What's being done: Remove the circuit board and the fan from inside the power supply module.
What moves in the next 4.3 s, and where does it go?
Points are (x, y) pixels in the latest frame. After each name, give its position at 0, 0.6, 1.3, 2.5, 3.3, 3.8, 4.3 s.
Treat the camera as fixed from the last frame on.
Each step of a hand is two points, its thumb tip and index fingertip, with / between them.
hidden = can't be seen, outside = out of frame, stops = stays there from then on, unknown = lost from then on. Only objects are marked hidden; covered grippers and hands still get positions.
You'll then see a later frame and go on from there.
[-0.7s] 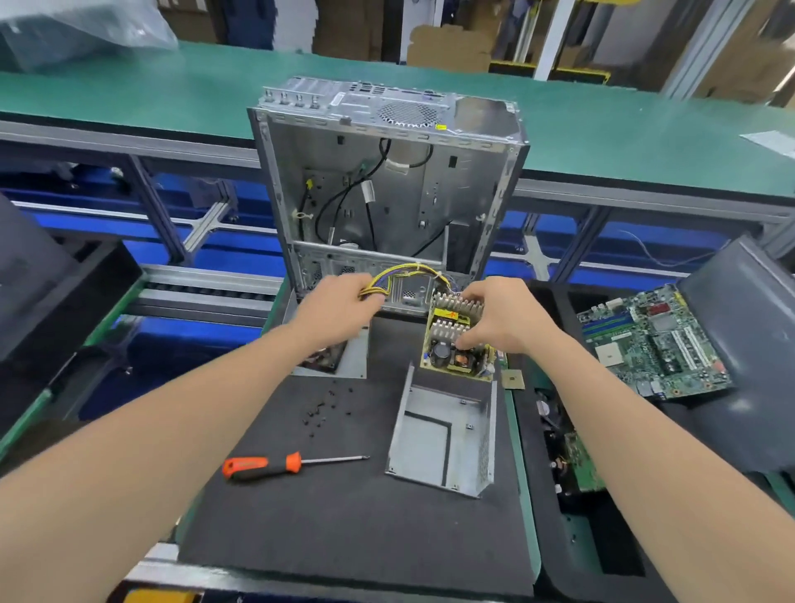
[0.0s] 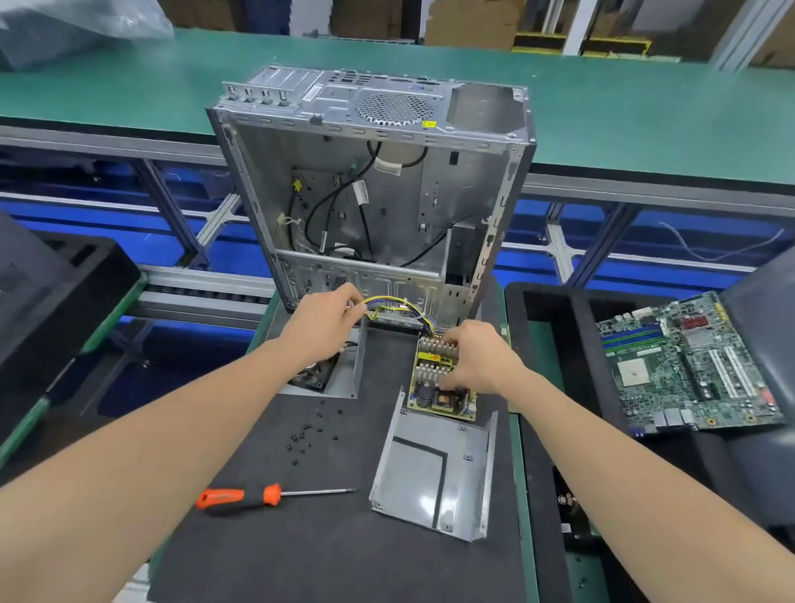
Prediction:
orange-handled screwdriver: (271, 495) (271, 495) (271, 495) (141, 602) outside outside outside
grey metal power supply cover: (434, 470) (434, 470) (419, 482) stops
left hand: (360, 302)/(357, 307) (398, 346)/(369, 360) (385, 407)/(356, 440) (166, 571)/(163, 561) outside outside outside
right hand: (435, 385)/(444, 336) (435, 385)/(443, 339) (434, 380)/(443, 331) (198, 553)/(200, 551) outside outside outside

